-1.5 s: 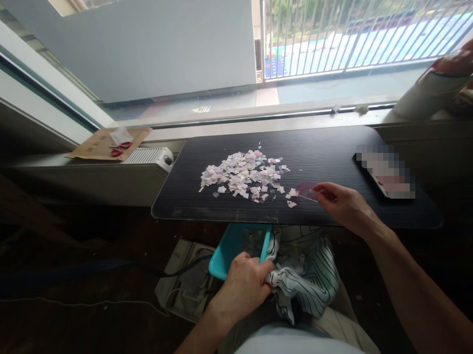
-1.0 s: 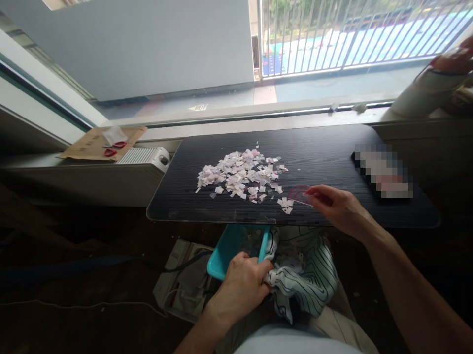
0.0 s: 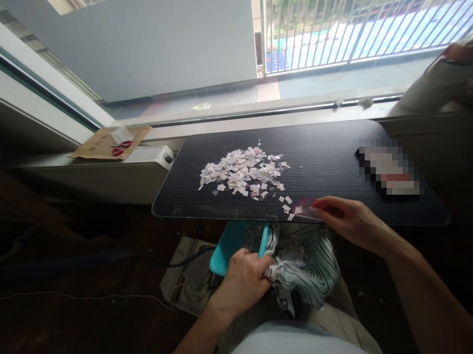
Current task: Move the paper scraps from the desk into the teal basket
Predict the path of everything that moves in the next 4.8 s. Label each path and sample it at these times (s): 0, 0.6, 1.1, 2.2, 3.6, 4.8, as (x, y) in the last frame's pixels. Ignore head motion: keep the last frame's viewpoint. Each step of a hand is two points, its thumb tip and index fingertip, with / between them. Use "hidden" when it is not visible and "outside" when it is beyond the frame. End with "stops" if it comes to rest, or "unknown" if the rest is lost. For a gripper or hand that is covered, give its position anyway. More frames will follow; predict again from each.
pink transparent protractor: (307, 208) (314, 208) (310, 211) (298, 203) (298, 212) (294, 191)
small clump of white paper scraps: (291, 210) (295, 217) (296, 218) hidden hidden hidden
right hand: (314, 211)/(312, 210) (322, 212)/(319, 210) (321, 215)/(318, 214) (308, 203)/(304, 202) (311, 217)/(307, 218) (304, 196)/(300, 193)

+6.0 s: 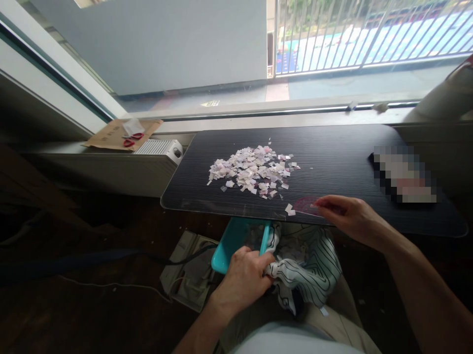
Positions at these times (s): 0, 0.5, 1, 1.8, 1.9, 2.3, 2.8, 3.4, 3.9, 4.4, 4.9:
teal plastic basket: (241, 243) (240, 242) (240, 242) (264, 244) (264, 244) (265, 243) (262, 244) stops
white striped cloth bag: (306, 265) (304, 265) (304, 265) (331, 277) (332, 277) (332, 278) (330, 277) (329, 278) (327, 276) stops
pink transparent protractor: (308, 206) (306, 210) (301, 210) (287, 204) (290, 198) (283, 216) (290, 189) (289, 191) (291, 190) (288, 194) (302, 194)
left hand: (270, 271)/(271, 270) (269, 271)/(269, 269) (268, 271)/(270, 269) (291, 282)/(288, 276) (291, 282)/(288, 275) (294, 284)/(289, 275) (290, 285)/(287, 278) stops
right hand: (316, 208)/(313, 208) (318, 215)/(314, 214) (315, 216)/(310, 216) (299, 204)/(294, 204) (300, 203)/(294, 202) (295, 218)/(290, 219) (297, 193)/(293, 191) (299, 193)/(295, 190) (300, 194)/(295, 191) (300, 198)/(295, 195) (311, 198)/(308, 195)

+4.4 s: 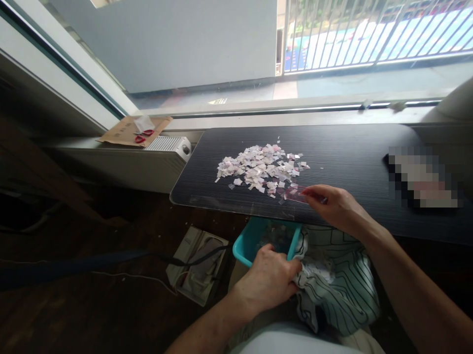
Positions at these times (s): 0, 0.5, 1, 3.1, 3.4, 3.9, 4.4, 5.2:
teal plastic basket: (267, 243) (266, 243) (267, 243) hidden (238, 259) (238, 255) (239, 247) (246, 245)
white striped cloth bag: (336, 279) (334, 278) (336, 278) hidden (302, 265) (303, 267) (302, 262) (309, 263)
pink transparent protractor: (297, 194) (312, 194) (297, 199) (313, 184) (314, 180) (309, 186) stops
white paper scrap: hidden hidden hidden (293, 189) (293, 189) (293, 189) (300, 193) (301, 199)
right hand: (310, 198)/(305, 195) (322, 198)/(318, 195) (309, 202)/(303, 200) (325, 191)/(325, 183) (325, 187)/(322, 179) (320, 190)/(316, 183) (323, 192)/(321, 186) (321, 194)/(318, 189)

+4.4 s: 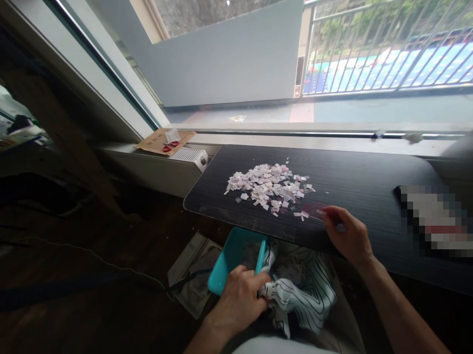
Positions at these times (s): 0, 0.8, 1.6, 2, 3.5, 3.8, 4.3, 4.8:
teal plastic basket: (238, 261) (245, 260) (246, 259) (247, 259) (254, 260) (270, 261) (278, 263) (278, 263)
white striped cloth bag: (299, 287) (306, 289) (307, 289) (309, 291) (318, 295) (337, 307) (345, 314) (347, 315)
pink transparent protractor: (313, 209) (310, 212) (314, 216) (318, 220) (317, 245) (308, 209) (312, 215) (308, 219)
white paper scrap: (303, 214) (303, 221) (303, 221) (304, 224) hidden hidden hidden hidden
left hand: (263, 292)/(268, 292) (268, 292)/(273, 289) (270, 292)/(275, 291) (272, 293)/(276, 290) (279, 292)/(282, 291) (295, 305)/(293, 300) (304, 310)/(302, 302) (305, 309)/(302, 301)
right hand: (325, 217)/(324, 210) (323, 218)/(320, 213) (326, 221)/(324, 217) (330, 223)/(328, 221) (336, 251)/(332, 248) (323, 216)/(317, 211) (323, 226)/(318, 222) (320, 228)/(316, 224)

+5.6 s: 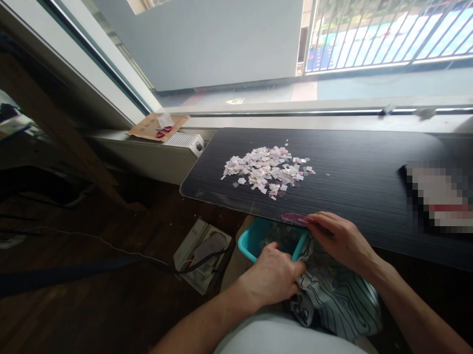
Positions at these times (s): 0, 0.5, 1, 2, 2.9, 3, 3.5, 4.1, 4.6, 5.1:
teal plastic basket: (273, 243) (267, 240) (242, 239) (239, 240) (236, 240) (237, 239) (236, 238) (239, 240) (242, 240) (245, 239)
white striped cloth bag: (338, 288) (329, 280) (300, 266) (296, 267) (292, 264) (292, 264) (293, 265) (296, 267) (300, 267) (304, 268)
pink transparent protractor: (295, 218) (294, 206) (284, 185) (283, 193) (282, 193) (274, 195) stops
left hand: (298, 284)/(295, 276) (291, 279)/(288, 271) (265, 267)/(267, 266) (262, 269)/(265, 264) (259, 269)/(261, 264) (261, 268)/(263, 263) (259, 267)/(262, 262) (263, 269)/(265, 263) (267, 272)/(269, 265) (269, 273)/(271, 265)
right hand: (313, 224)/(307, 221) (308, 214)/(302, 211) (292, 192)/(285, 189) (295, 198)/(288, 194) (290, 198)/(284, 194) (288, 199)/(280, 196) (291, 198)/(285, 196) (289, 201)/(282, 199) stops

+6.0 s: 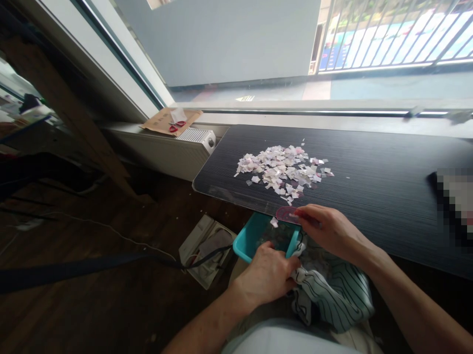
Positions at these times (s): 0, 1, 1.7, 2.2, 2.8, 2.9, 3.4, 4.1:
white striped cloth bag: (331, 280) (324, 279) (322, 277) (322, 276) (327, 277) (326, 277) (329, 276) (327, 280)
pink transparent protractor: (288, 214) (305, 200) (305, 203) (312, 205) (303, 200) (299, 204) (303, 198) (286, 221)
left hand: (295, 281)/(293, 271) (283, 276)/(285, 269) (282, 276)/(285, 268) (283, 273)/(284, 267) (288, 275)/(288, 266) stops
right hand: (304, 217)/(296, 216) (317, 207)/(311, 204) (319, 209)/(312, 207) (322, 209)/(316, 207) (315, 208)/(307, 205) (313, 209)/(305, 206) (313, 205)/(307, 203) (303, 224)/(295, 224)

